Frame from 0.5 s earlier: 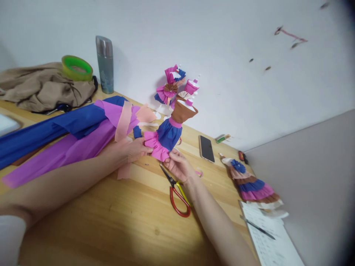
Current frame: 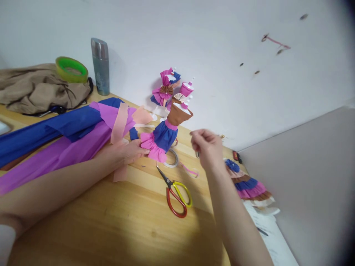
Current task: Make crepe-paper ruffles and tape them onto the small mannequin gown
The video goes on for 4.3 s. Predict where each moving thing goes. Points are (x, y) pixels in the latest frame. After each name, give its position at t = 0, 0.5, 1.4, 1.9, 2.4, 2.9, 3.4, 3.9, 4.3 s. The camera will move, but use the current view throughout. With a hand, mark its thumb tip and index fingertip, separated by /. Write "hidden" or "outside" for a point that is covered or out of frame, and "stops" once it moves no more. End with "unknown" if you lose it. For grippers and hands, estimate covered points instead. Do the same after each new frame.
small mannequin in brown, blue and pink crepe-paper gown: (169, 131) (169, 130) (172, 129) (174, 128) (174, 126) (177, 126) (181, 127) (175, 125) (174, 124)
left hand: (155, 147)/(156, 147) (152, 154)/(152, 149) (153, 141)/(152, 145) (155, 146)/(154, 146) (158, 151)/(153, 148) (154, 145)/(152, 144) (154, 137)/(155, 142) (156, 138)/(152, 141) (158, 143)/(157, 137)
right hand: (187, 133)/(189, 137) (184, 95)/(186, 106) (193, 99)/(193, 107) (194, 97)/(196, 105) (199, 95)/(200, 104) (202, 95)/(202, 104) (203, 97)/(203, 102) (193, 91)/(192, 99) (191, 89)/(191, 99)

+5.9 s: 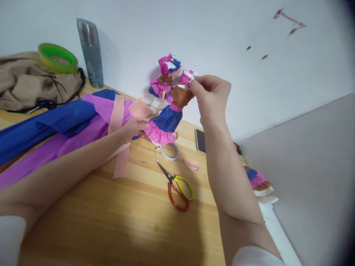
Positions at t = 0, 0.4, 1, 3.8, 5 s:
small mannequin in brown, blue and pink crepe-paper gown: (171, 115) (156, 105) hidden (173, 121) (185, 133)
right hand: (191, 80)/(188, 85) (189, 78)/(186, 84) (171, 122)/(166, 121) (197, 117)/(193, 114) (212, 119)/(206, 119)

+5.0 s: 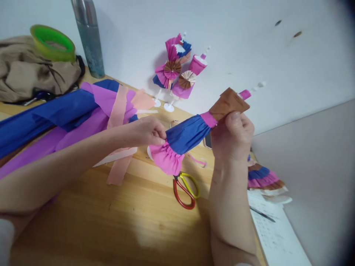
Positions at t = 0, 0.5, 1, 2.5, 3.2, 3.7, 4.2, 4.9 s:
small mannequin in brown, blue and pink crepe-paper gown: (196, 128) (188, 117) (168, 117) (174, 115) (171, 112) (173, 112) stops
left hand: (162, 142)/(162, 144) (156, 127)/(155, 128) (156, 133)/(171, 116) (175, 128)/(179, 94) (156, 117)/(149, 123) (151, 130)/(150, 127) (155, 128)/(150, 128) (155, 123)/(156, 122)
right hand: (232, 111)/(222, 111) (213, 97)/(210, 101) (171, 98)/(174, 87) (173, 110)/(177, 96) (179, 103)/(180, 97) (184, 121)/(186, 115) (175, 135)/(176, 130) (172, 137)/(174, 133)

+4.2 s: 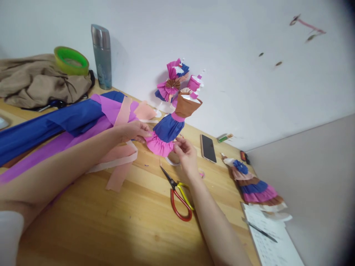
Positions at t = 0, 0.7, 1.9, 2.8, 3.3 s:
small mannequin in brown, blue and pink crepe-paper gown: (174, 123) (174, 123) (174, 123) (177, 124) (183, 123)
left hand: (155, 137)/(151, 137) (155, 133)/(156, 132) (153, 146)/(149, 143) (153, 142)/(149, 140) unknown
right hand: (173, 144)/(175, 140) (171, 146)/(173, 143) (165, 135)/(183, 114) (174, 122)/(181, 119) (181, 122)/(188, 119)

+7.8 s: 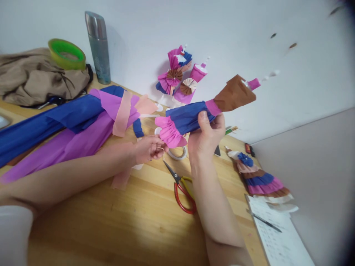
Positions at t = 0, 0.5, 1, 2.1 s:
small mannequin in brown, blue and pink crepe-paper gown: (199, 113) (202, 112) (205, 112) (211, 111)
left hand: (165, 145)/(164, 144) (170, 139)/(165, 144) (171, 135)/(166, 143) (172, 136)/(166, 143)
right hand: (200, 112)/(209, 109) (203, 111)/(210, 111) (207, 111)/(213, 108) (212, 110)/(217, 106)

